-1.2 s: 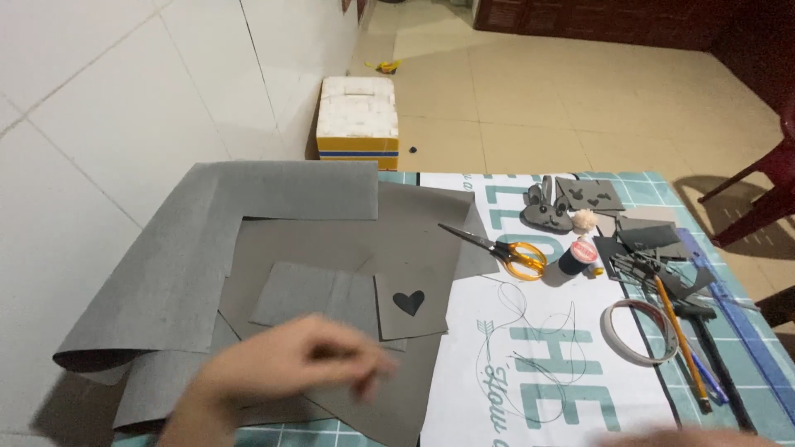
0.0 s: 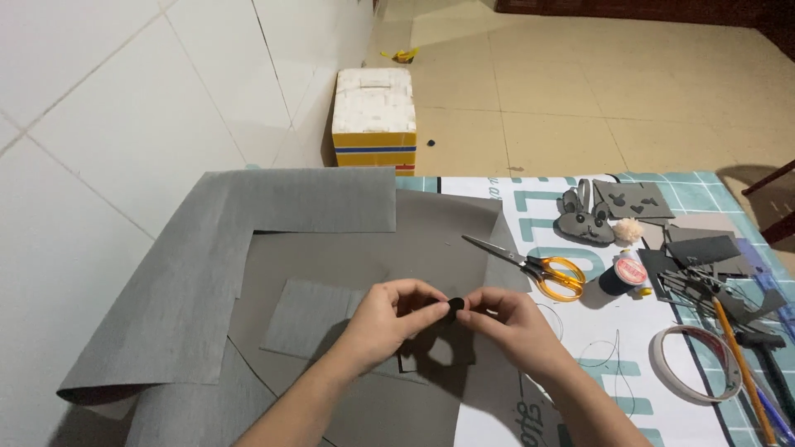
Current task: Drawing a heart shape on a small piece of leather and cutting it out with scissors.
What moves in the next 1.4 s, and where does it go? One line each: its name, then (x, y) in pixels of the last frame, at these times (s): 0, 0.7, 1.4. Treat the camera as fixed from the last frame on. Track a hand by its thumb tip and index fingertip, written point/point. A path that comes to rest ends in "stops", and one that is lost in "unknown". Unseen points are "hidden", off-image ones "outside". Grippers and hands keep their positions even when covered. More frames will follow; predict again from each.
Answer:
left hand: (449, 307)/(448, 309) (431, 280)/(448, 306) (445, 303)/(450, 310)

